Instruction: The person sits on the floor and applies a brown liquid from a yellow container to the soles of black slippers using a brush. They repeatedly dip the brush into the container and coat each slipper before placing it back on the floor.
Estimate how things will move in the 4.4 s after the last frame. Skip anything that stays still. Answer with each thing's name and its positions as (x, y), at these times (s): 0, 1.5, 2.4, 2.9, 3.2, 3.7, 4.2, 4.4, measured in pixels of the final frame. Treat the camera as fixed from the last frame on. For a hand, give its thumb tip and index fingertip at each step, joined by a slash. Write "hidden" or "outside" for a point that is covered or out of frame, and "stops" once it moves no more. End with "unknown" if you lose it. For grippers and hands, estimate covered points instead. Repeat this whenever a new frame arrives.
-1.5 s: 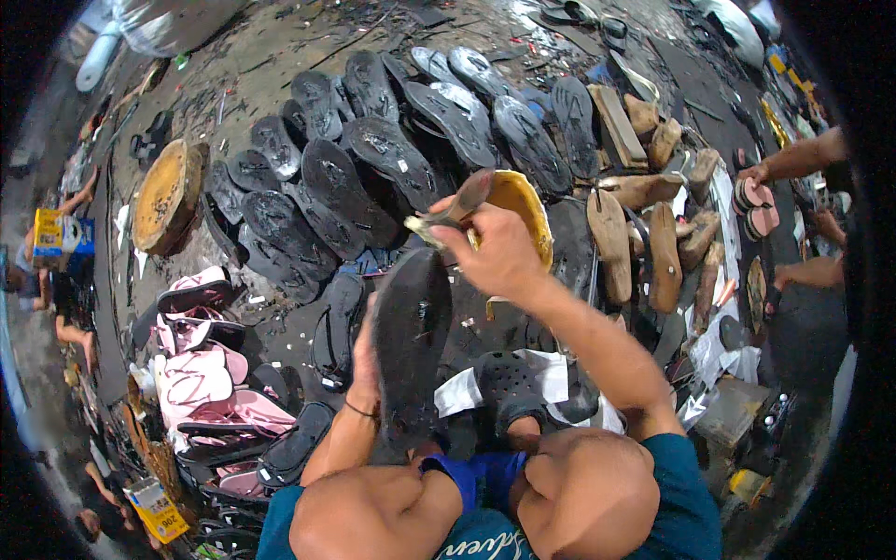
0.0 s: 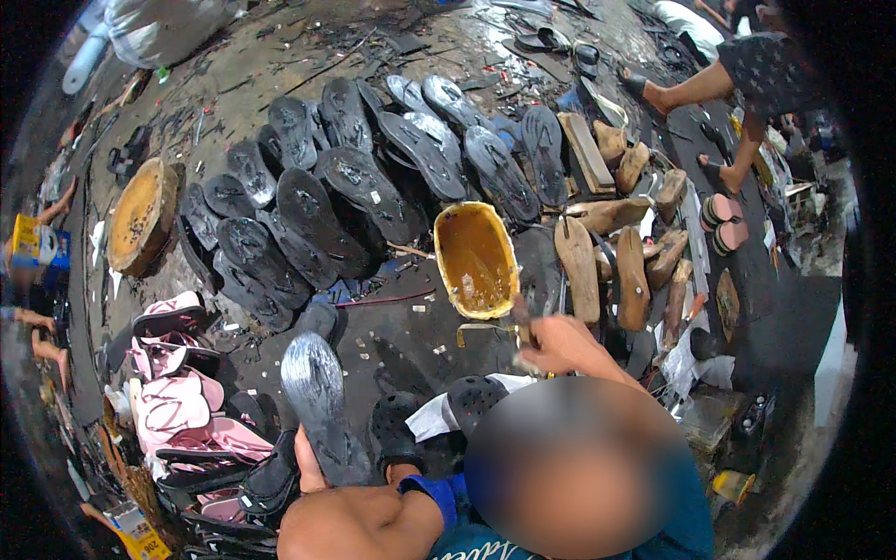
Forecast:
wooden-handled glue brush: (524, 333) (384, 327) (535, 325) (523, 271) (533, 288) (516, 298) (489, 307) (462, 299)
black slipper: (325, 409) (384, 314) (493, 102) stops
black slipper: (316, 325) (316, 325) (316, 325) (348, 360) (357, 350) (363, 347) (369, 369) (370, 364)
left hand: (299, 410)/(326, 399) (349, 299)/(381, 293) (463, 219)/(465, 205) (340, 414)/(301, 377) (274, 370)/(265, 325) (349, 341)/(330, 330) (384, 391)/(373, 355) (377, 360)/(373, 332)
right hand: (517, 337)/(525, 324) (390, 333)/(355, 319) (528, 310)/(529, 301) (517, 281)/(528, 269) (523, 302)/(534, 290) (501, 306)/(519, 297) (477, 337)/(473, 318) (445, 327)/(440, 303)

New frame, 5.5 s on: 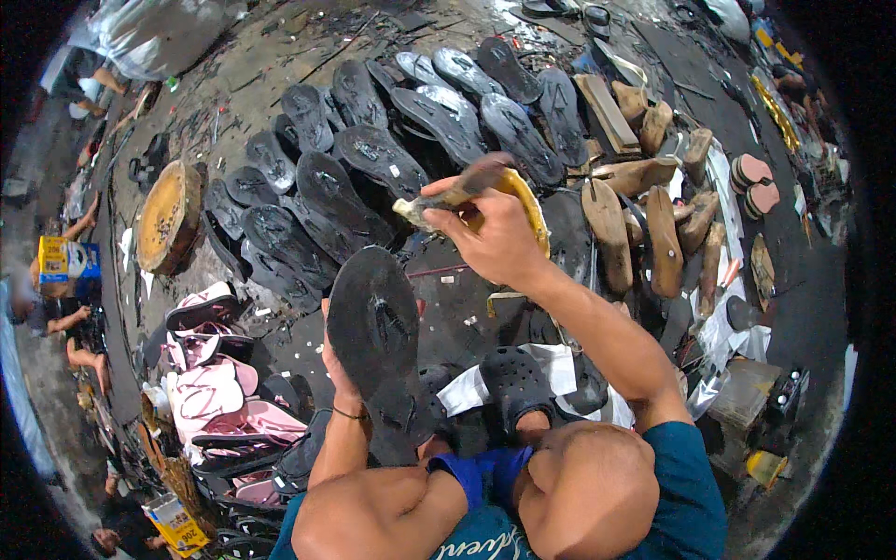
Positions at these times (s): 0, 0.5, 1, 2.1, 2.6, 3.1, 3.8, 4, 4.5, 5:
wooden-handled glue brush: (451, 193) (510, 218) (500, 295) (385, 285) (418, 449) (457, 338) (541, 243) (553, 199) (547, 214) (557, 265)
black slipper: (377, 350) (378, 384) (363, 323) (401, 290) (369, 273) (289, 225) (264, 154) stops
black slipper: (301, 454) (301, 454) (301, 454) (301, 454) (301, 454) (301, 454) (301, 454) (301, 454) (345, 441) (368, 377)
left hand: (319, 308)/(370, 273) (336, 387)/(371, 373) (335, 326)/(365, 310) (354, 268)/(380, 252) (337, 254)/(372, 236) (269, 235)/(282, 223) (303, 226)/(309, 218) (347, 363)/(339, 349) (327, 431)/(316, 407) (397, 419)/(377, 382)
right hand: (414, 244)/(413, 227) (509, 218)/(513, 208) (479, 327)/(473, 302) (396, 315)/(350, 296) (412, 429)/(375, 434) (446, 365)/(439, 351) (528, 252)/(527, 238) (533, 210)/(541, 195) (535, 223)/(541, 216) (548, 279)/(563, 272)

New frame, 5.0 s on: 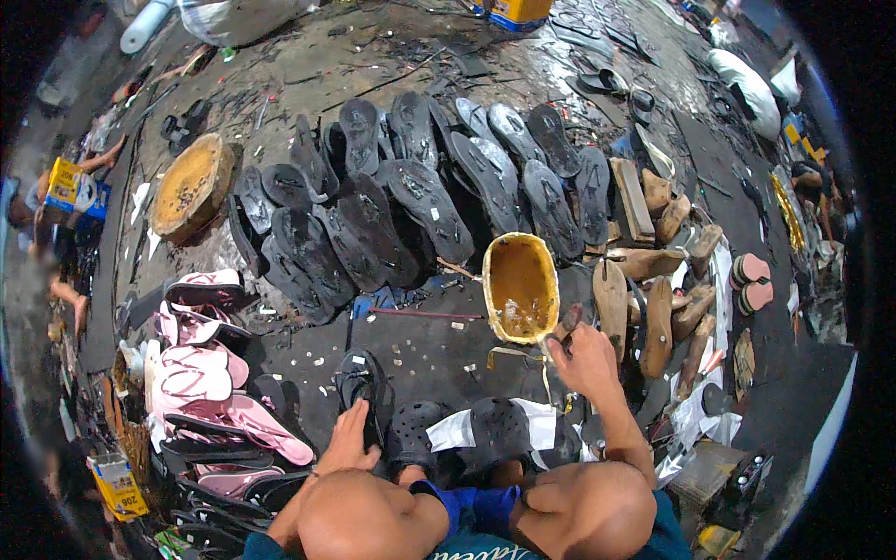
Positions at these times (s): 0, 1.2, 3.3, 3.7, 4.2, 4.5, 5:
wooden-handled glue brush: (561, 333) (413, 367) (445, 310) (428, 392) (431, 365) (438, 406) (489, 367)
black slipper: (360, 399) (400, 385) (405, 343) (353, 298) (417, 314) (407, 288) (274, 297)
left hand: (378, 444)/(367, 405) (370, 336)/(398, 332) (372, 322)/(404, 323) (310, 305)/(357, 283) (378, 298)/(415, 295) (372, 287)/(398, 276) (268, 306)/(267, 298)
right hand: (551, 343)/(565, 340) (409, 371)/(400, 358) (418, 357)/(417, 337) (412, 399)/(404, 377) (415, 386)/(395, 359) (435, 424)/(405, 398) (472, 385)/(472, 373)

